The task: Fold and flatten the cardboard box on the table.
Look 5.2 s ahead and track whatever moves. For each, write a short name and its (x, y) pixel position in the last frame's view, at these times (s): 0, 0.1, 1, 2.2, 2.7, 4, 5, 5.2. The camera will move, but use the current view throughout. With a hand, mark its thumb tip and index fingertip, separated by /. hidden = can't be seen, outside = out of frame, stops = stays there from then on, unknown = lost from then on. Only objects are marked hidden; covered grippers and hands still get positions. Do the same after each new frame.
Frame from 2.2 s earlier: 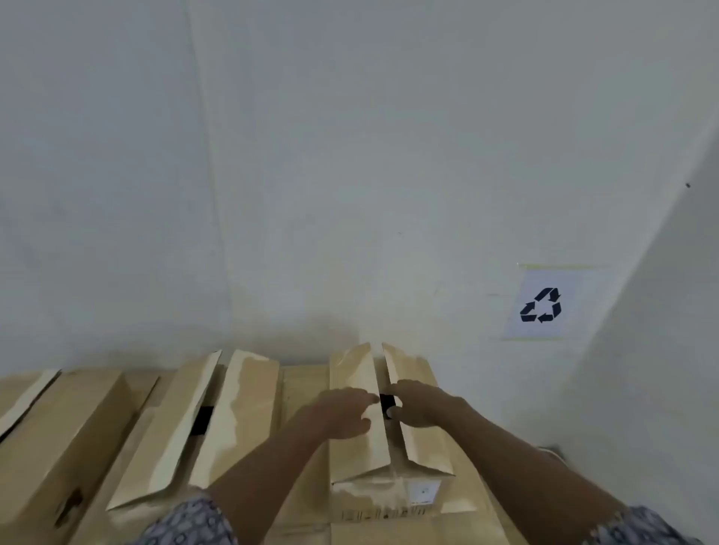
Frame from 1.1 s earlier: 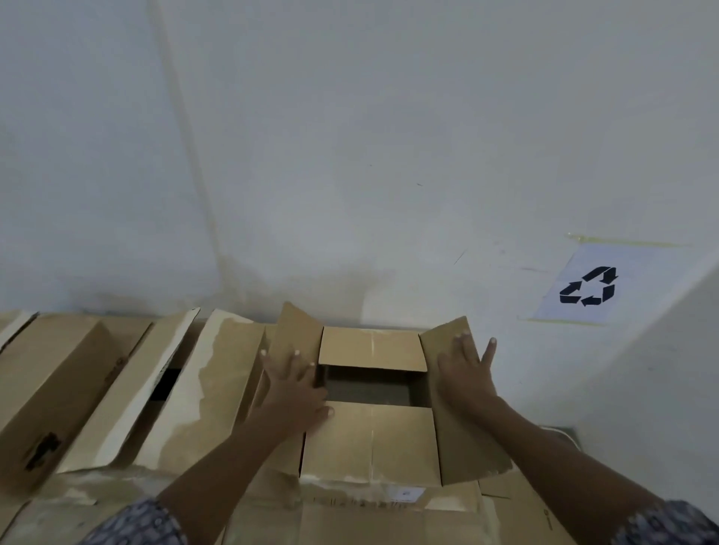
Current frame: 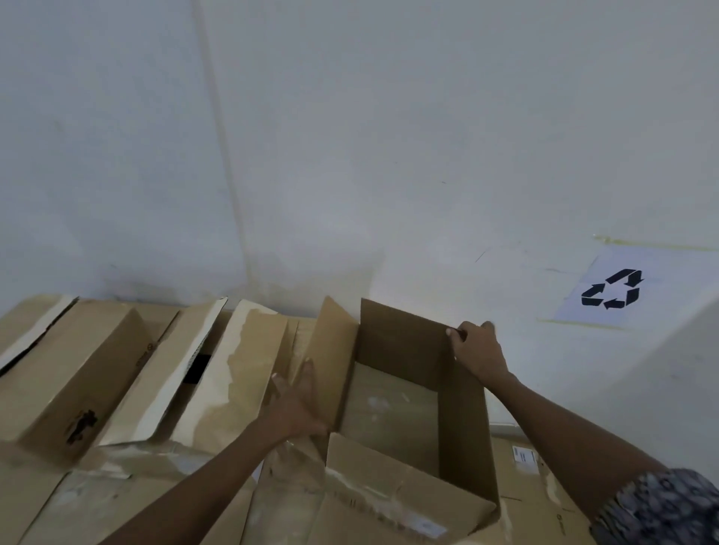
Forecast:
brown cardboard box with square white sticker: (399, 421) (400, 430) (382, 440) (399, 398) (395, 442) (393, 405) stops
left hand: (333, 434)/(305, 361) (344, 426)/(314, 356) (357, 348)/(380, 353) (350, 377)/(361, 360) (370, 424)/(381, 407) (371, 407)/(375, 347) (372, 377)/(374, 336) (376, 394)/(371, 339)
right hand: (449, 330)/(456, 340) (442, 336)/(448, 347) (371, 399)/(378, 346) (466, 355)/(466, 320) (447, 419)/(471, 390) (407, 352)/(429, 336) (387, 361)/(391, 334) (378, 368)/(393, 334)

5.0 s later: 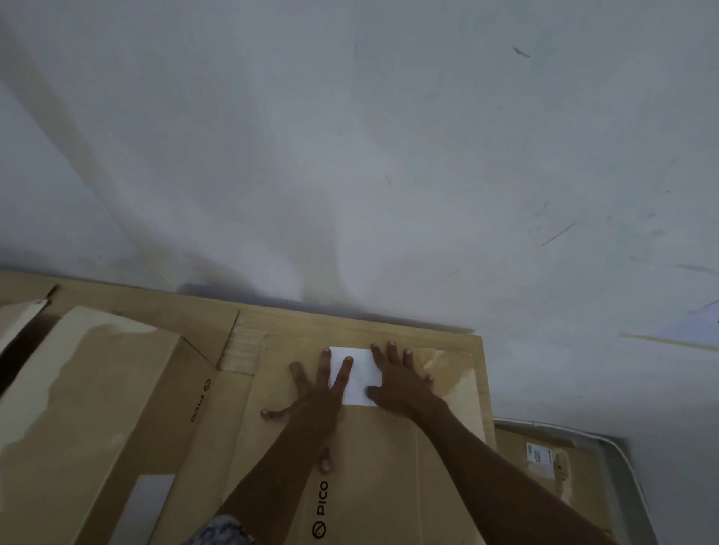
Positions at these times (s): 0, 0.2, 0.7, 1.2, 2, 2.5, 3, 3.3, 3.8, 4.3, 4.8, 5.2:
brown cardboard box with square white sticker: (365, 472) (363, 478) (358, 497) outside outside outside outside outside outside outside outside outside
left hand: (342, 414)/(349, 355) (341, 455)/(345, 353) (339, 439)/(331, 357) outside/(349, 461) outside outside outside outside outside outside outside outside
right hand: (368, 391)/(379, 342) (353, 402)/(383, 342) (368, 453)/(433, 391) outside/(407, 496) outside outside outside outside outside outside outside outside

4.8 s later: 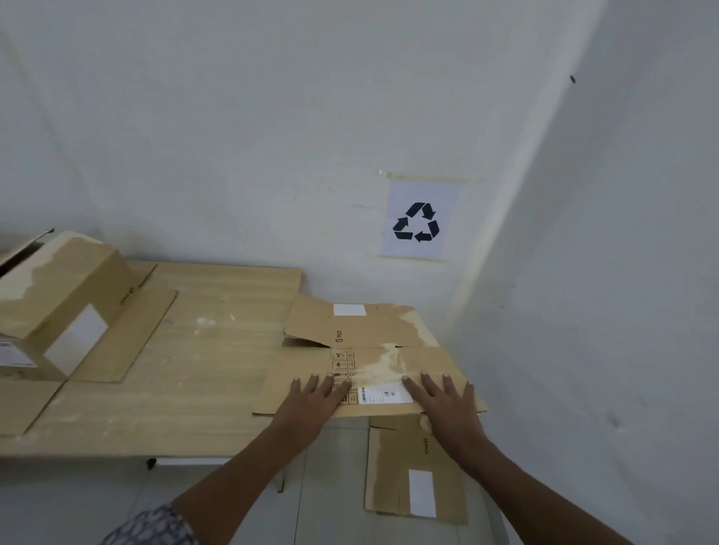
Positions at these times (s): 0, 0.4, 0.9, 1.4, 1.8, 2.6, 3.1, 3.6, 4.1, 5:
brown cardboard box with square white sticker: (365, 351) (406, 372) (421, 411) (419, 453) (421, 444) (417, 444) (416, 445) (415, 444) (414, 442) (411, 426)
left hand: (312, 409)/(345, 372) (357, 411)/(387, 383) (385, 443)/(408, 422) (394, 484)/(409, 467) (396, 479)/(413, 461) (401, 506)/(410, 477) (399, 507)/(409, 478) (403, 502)/(408, 474) (402, 500)/(408, 473) (391, 470)/(392, 453)
right hand: (426, 410)/(408, 369) (444, 419)/(441, 379) (456, 483)/(450, 442) (455, 491)/(442, 471) (455, 483)/(444, 463) (448, 503)/(435, 478) (442, 532)/(436, 496) (425, 505)/(423, 474) (428, 504)/(424, 474) (426, 476)/(424, 462)

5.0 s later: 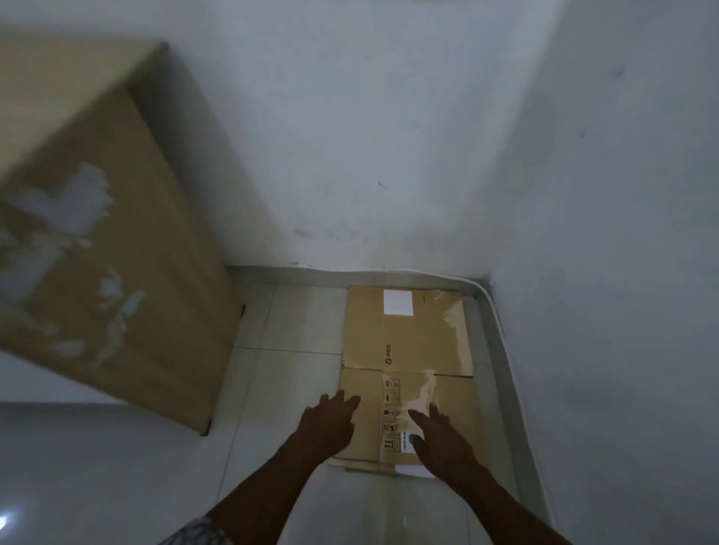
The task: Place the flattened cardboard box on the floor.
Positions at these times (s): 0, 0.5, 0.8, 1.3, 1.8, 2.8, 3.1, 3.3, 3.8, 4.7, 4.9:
left hand: (348, 422)/(356, 393) outside/(83, 265) unknown
right hand: (414, 433)/(412, 407) (271, 330)/(261, 289) outside unknown

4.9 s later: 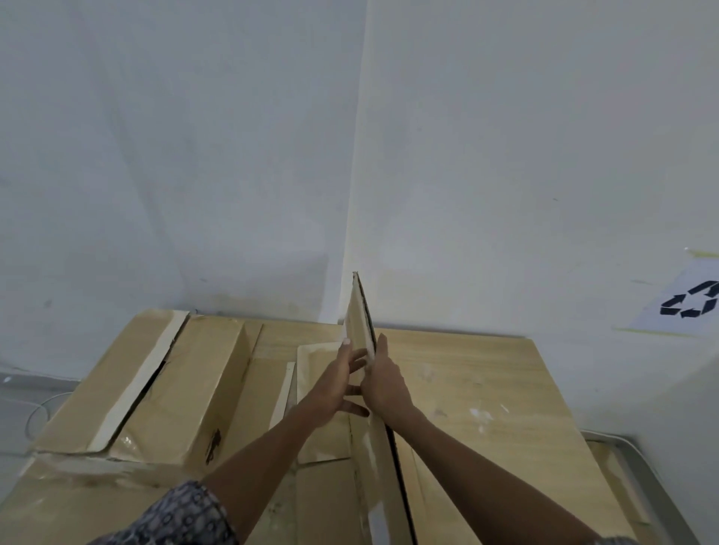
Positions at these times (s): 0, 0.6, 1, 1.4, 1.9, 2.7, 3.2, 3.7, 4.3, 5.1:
brown cardboard box with rectangular white sticker: (371, 425) (374, 375) (415, 442) (410, 451) (405, 433) (401, 418) (403, 452) (409, 449) (413, 448) (423, 450)
left hand: (348, 340)/(368, 350) (340, 326)/(346, 316) (384, 399)/(392, 388) (396, 424)/(400, 393) (399, 432)/(402, 368) (398, 412)/(399, 350) (407, 451)/(388, 409) (409, 534)/(394, 473) outside/(404, 513) outside/(414, 507)
right hand: (366, 366)/(377, 335) (422, 303)/(421, 279) (482, 400)/(482, 386) (425, 430)/(427, 392) (405, 395)/(420, 356) (407, 411)/(426, 361) (407, 426)/(422, 373) (406, 500)/(422, 451) outside/(435, 519) outside/(446, 511)

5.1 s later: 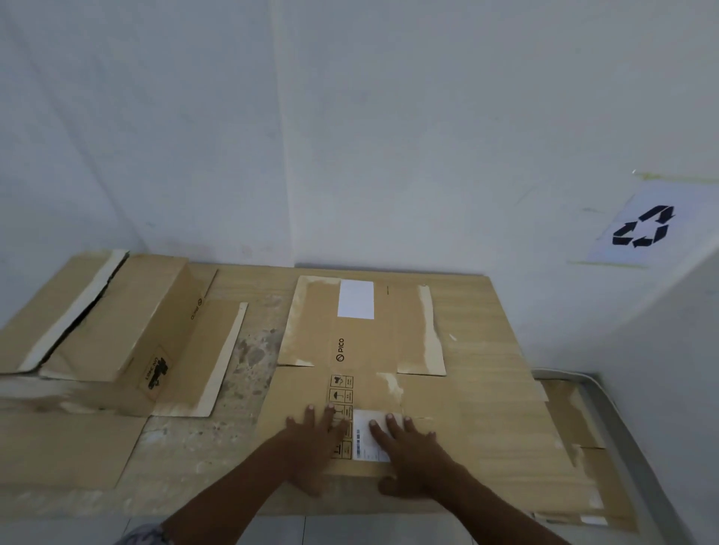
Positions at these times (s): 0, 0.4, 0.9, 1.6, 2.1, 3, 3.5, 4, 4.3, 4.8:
brown cardboard box with rectangular white sticker: (362, 371) (364, 338) (363, 339) (472, 368) (628, 401) outside (657, 458) (603, 466) (598, 455) (582, 451)
left hand: (319, 484)/(343, 415) (317, 390)/(331, 360) (316, 396)/(332, 364) (430, 433)/(443, 394) (591, 472)/(594, 426) (690, 463)/(692, 428) (634, 494)/(639, 468) (584, 503)/(588, 479) (583, 496)/(587, 472) (578, 500)/(590, 479)
right hand: (377, 486)/(373, 418) (403, 410)/(388, 369) (426, 407)/(393, 367) (553, 431)/(506, 393) outside/(675, 427) outside (704, 500)/(688, 470) (646, 505)/(625, 482) (639, 495)/(619, 474) (612, 508)/(599, 481)

